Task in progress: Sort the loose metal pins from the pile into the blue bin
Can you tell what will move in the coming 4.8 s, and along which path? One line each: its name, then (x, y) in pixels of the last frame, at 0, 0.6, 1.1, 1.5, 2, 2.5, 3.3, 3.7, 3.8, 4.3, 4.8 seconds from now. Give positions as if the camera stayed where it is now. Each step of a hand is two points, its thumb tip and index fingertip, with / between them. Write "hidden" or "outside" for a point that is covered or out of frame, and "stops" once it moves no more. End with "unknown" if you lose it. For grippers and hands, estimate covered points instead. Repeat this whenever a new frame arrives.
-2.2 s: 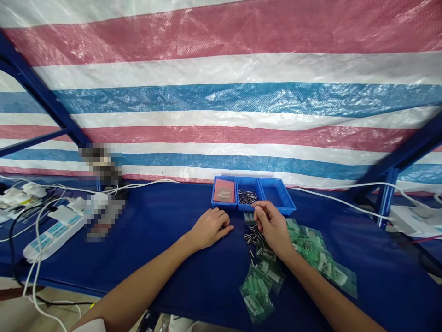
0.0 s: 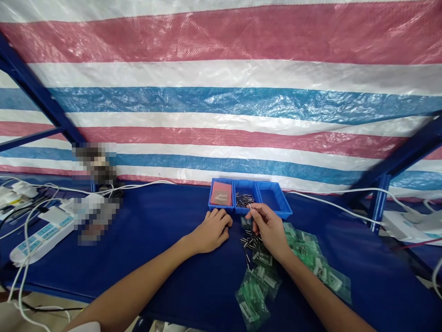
left hand: (227, 230)/(230, 230) (230, 231)/(227, 231) (231, 233)/(231, 227) (231, 235)/(226, 222) (229, 233)/(220, 228) (229, 232)/(222, 229) (229, 232)/(225, 228) (228, 231)/(226, 228) (228, 232)/(228, 228) (227, 229)/(226, 229) (228, 231)/(224, 229)

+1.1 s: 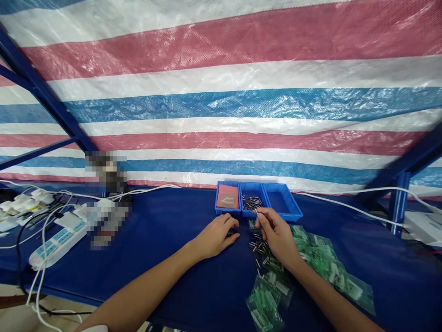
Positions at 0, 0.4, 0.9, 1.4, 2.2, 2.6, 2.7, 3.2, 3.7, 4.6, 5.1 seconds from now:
left hand: (239, 237)/(239, 231) (240, 239)/(234, 226) (238, 237)/(228, 231) (237, 236)/(230, 233) (237, 236)/(233, 232) stops

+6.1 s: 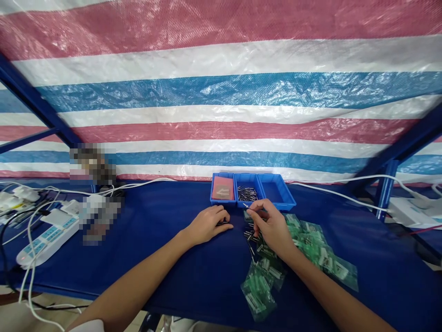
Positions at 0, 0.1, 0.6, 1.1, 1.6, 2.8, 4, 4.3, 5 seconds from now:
small metal pin: (247, 208) (247, 209) (251, 200) (249, 204) (251, 201) (249, 202) (248, 205) (248, 205) (251, 202)

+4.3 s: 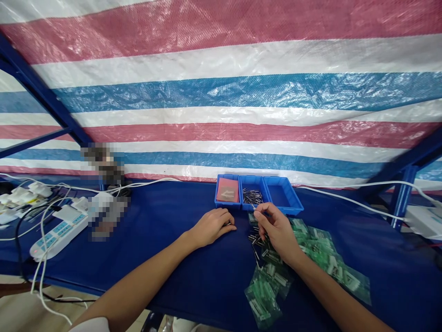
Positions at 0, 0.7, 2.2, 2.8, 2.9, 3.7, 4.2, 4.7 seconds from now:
small metal pin: (254, 208) (257, 206) (249, 210) (255, 206) (253, 209) (238, 227) (238, 226) (241, 223)
right hand: (255, 211)/(258, 215) (257, 209)/(257, 211) (252, 213)/(254, 216) (258, 207)/(255, 207) (255, 210)/(253, 211) (246, 225)/(243, 226) (242, 228)/(242, 230) (246, 222)/(246, 227)

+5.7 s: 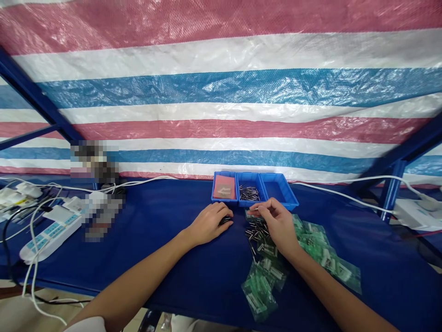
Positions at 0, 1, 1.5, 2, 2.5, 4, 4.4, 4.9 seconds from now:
small metal pin: (254, 209) (259, 204) hidden hidden hidden (259, 201) stops
right hand: (258, 203)/(262, 213) (260, 200)/(260, 211) (261, 200)/(260, 213) (261, 201)/(261, 216) (261, 202)/(262, 218) (262, 200)/(257, 205) (257, 202)/(254, 198) (257, 202)/(254, 211)

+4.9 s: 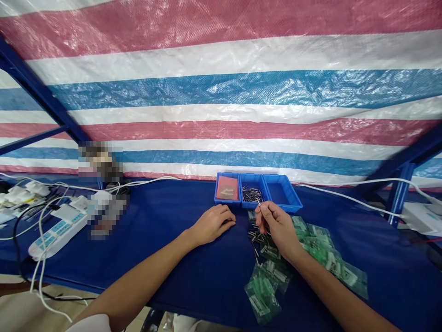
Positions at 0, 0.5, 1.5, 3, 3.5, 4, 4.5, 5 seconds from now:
small metal pin: (260, 204) (259, 204) (252, 209) (251, 207) (254, 203) (245, 213) (238, 222) (239, 224)
right hand: (261, 203)/(257, 212) (259, 205)/(256, 210) (255, 210)/(257, 215) (254, 209)/(254, 216) (256, 206)/(253, 203) (248, 217)/(246, 220) (244, 220)/(242, 226) (244, 223)/(242, 224)

